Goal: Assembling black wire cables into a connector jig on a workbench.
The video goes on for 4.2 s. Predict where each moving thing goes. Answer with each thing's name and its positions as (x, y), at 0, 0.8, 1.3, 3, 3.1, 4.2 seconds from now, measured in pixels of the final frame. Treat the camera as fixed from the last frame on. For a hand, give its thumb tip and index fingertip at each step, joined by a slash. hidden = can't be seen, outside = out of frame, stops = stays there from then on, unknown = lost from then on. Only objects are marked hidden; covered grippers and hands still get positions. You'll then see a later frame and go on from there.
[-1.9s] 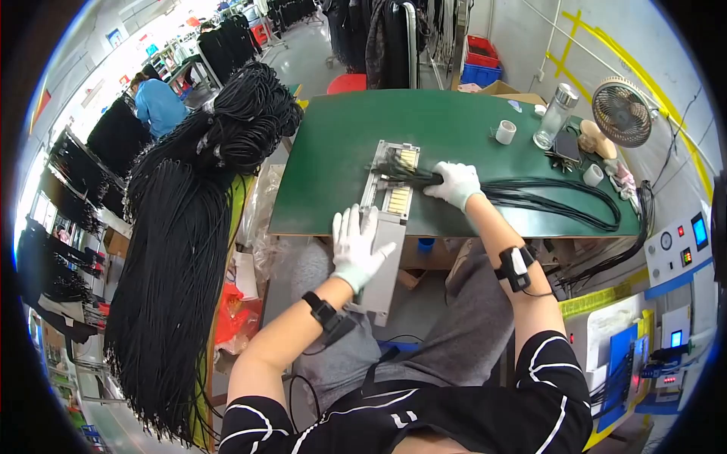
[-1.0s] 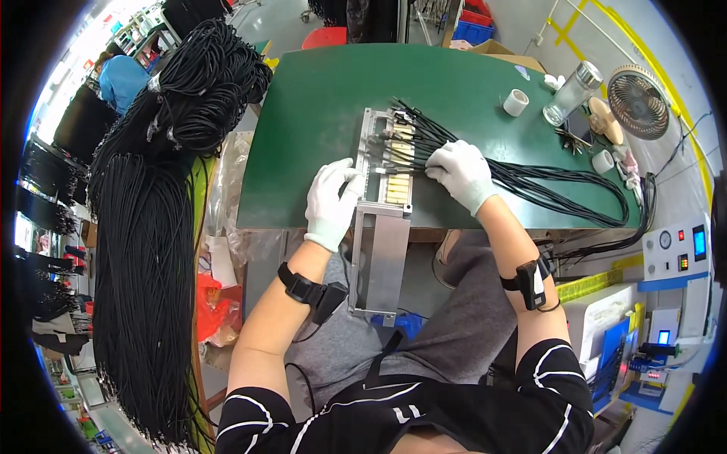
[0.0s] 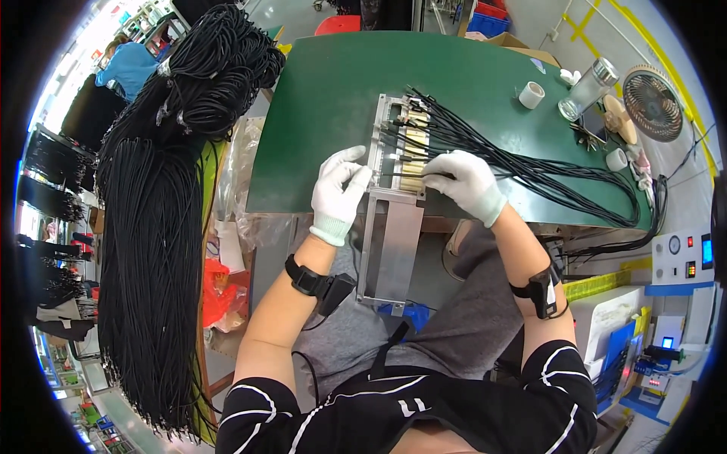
left hand: (369, 173)/(366, 176) (392, 185)/(394, 170) (396, 188)/(390, 175) (394, 175)/(390, 179) (393, 175)/(389, 179) (357, 161)/(359, 157)
right hand: (424, 186)/(425, 176) (427, 185)/(430, 179) (441, 163)/(445, 158) (403, 196)/(408, 181) (401, 192)/(407, 178) (435, 177)/(439, 174)

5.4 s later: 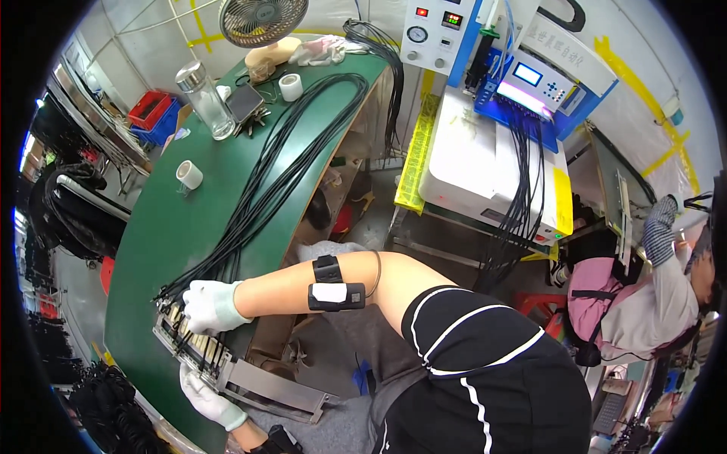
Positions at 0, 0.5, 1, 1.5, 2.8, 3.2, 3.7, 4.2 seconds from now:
bundle of black cables: (259, 202) (245, 227) (232, 242) (232, 241) (225, 251) (220, 249) (235, 247) (236, 241)
left hand: (189, 373)/(183, 364) (196, 381)/(187, 374) (200, 372)/(202, 373) (200, 372)/(200, 368) (204, 363)/(205, 368) (205, 359)/(209, 366) (198, 368)/(200, 370) (193, 370)/(194, 365)
right hand: (211, 333)/(208, 325) (212, 363)/(207, 358) (220, 336)/(214, 331) (220, 328)/(217, 325) (214, 352)/(206, 345) (217, 351)/(208, 344) (218, 339)/(212, 333) (211, 327)/(210, 321)

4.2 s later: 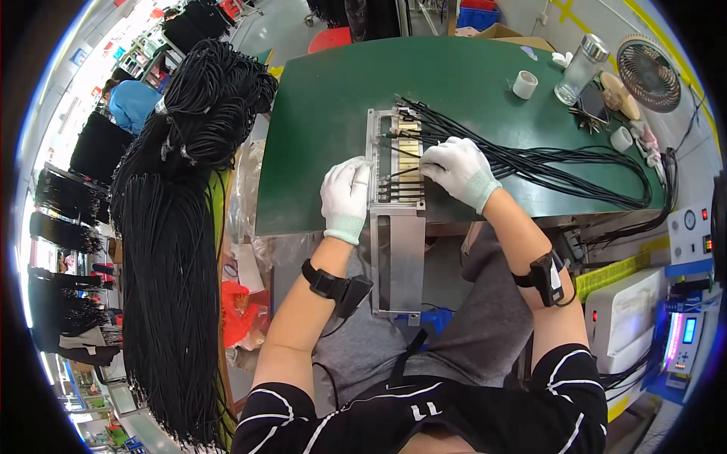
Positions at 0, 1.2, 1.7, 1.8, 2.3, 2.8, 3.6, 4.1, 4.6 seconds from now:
bundle of black cables: (523, 163) (519, 164) (525, 163) (524, 163) (526, 164) (548, 168) (668, 318) (668, 318) (543, 158)
left hand: (366, 167)/(366, 165) (373, 164)/(366, 167) (359, 164)/(363, 165) (358, 164)/(361, 164) (363, 162)/(364, 158) (373, 163)/(374, 155) (394, 173)/(394, 159) (387, 166)/(386, 147) (369, 162)/(372, 147)
right hand: (424, 169)/(428, 165) (424, 168)/(429, 159) (425, 165)/(426, 151) (426, 165)/(426, 151) (431, 165)/(430, 161) (438, 160)/(440, 159) unknown

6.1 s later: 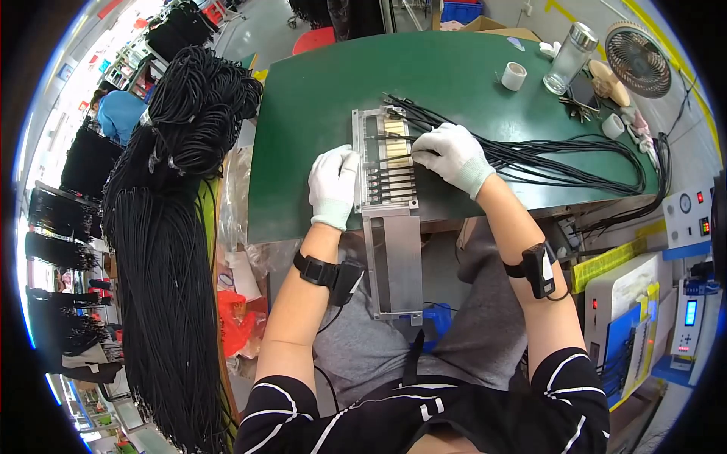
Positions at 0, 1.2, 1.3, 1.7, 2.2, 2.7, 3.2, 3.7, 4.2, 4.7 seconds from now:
left hand: (354, 156)/(352, 155) (374, 156)/(371, 149) (369, 151)/(366, 148) (366, 155)/(361, 157) (353, 152)/(354, 152) (359, 152)/(361, 149) (395, 166)/(390, 156) (378, 151)/(369, 155) (355, 143)/(351, 144) (371, 148)/(369, 144)
right hand: (417, 157)/(419, 152) (427, 134)/(429, 130) (421, 140)/(424, 134) (409, 154)/(411, 145) (413, 152)/(416, 147) (411, 154)/(413, 148) (415, 141)/(422, 135) (390, 158)/(394, 147) (411, 146)/(409, 140) (410, 147)/(408, 140)

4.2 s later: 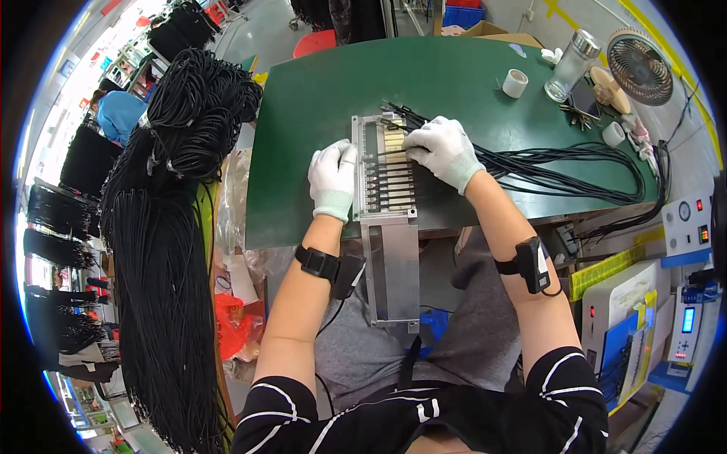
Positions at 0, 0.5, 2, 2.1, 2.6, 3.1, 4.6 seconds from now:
bundle of black cables: (513, 165) (514, 165) (523, 171) (522, 171) (524, 173) stops
left hand: (354, 149)/(349, 150) (369, 154)/(367, 150) (385, 161)/(380, 168) (380, 160)/(374, 167) (373, 156)/(370, 158) (411, 178)/(407, 162) (366, 149)/(366, 150)
right hand: (410, 152)/(408, 146) (408, 154)/(407, 147) (404, 170)/(405, 161) (417, 166)/(417, 158) (427, 163)/(429, 158) (426, 144)/(432, 140) (428, 155)/(431, 152)

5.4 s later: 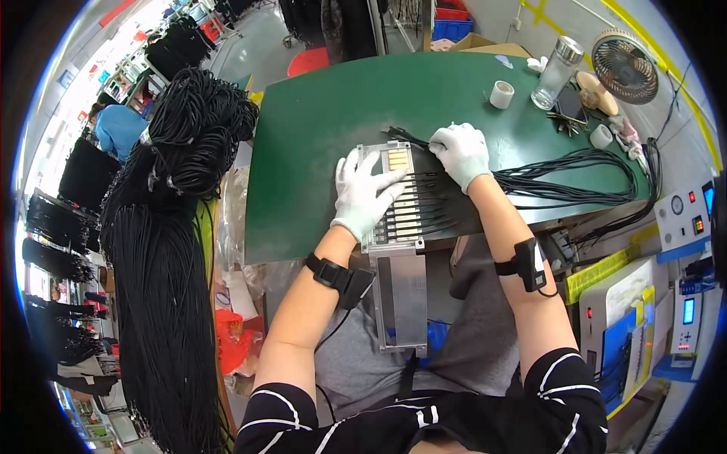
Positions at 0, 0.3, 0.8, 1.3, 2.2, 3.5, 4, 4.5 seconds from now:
bundle of black cables: (518, 180) (519, 181) (521, 179) (515, 179) (543, 184) (510, 180) stops
left hand: (398, 187)/(396, 174) (368, 159)/(363, 160) (364, 163)/(363, 164) (358, 164)/(359, 161) (390, 181)/(390, 168) (377, 159)/(373, 162) (381, 162)/(376, 166) (375, 162)/(376, 167)
right hand: (431, 147)/(437, 144) (428, 158)/(429, 149) (420, 160)/(421, 151) (412, 161)/(415, 158) (426, 151)/(431, 146) (396, 167)/(395, 157) (389, 169)/(391, 161) (388, 170)/(386, 158)

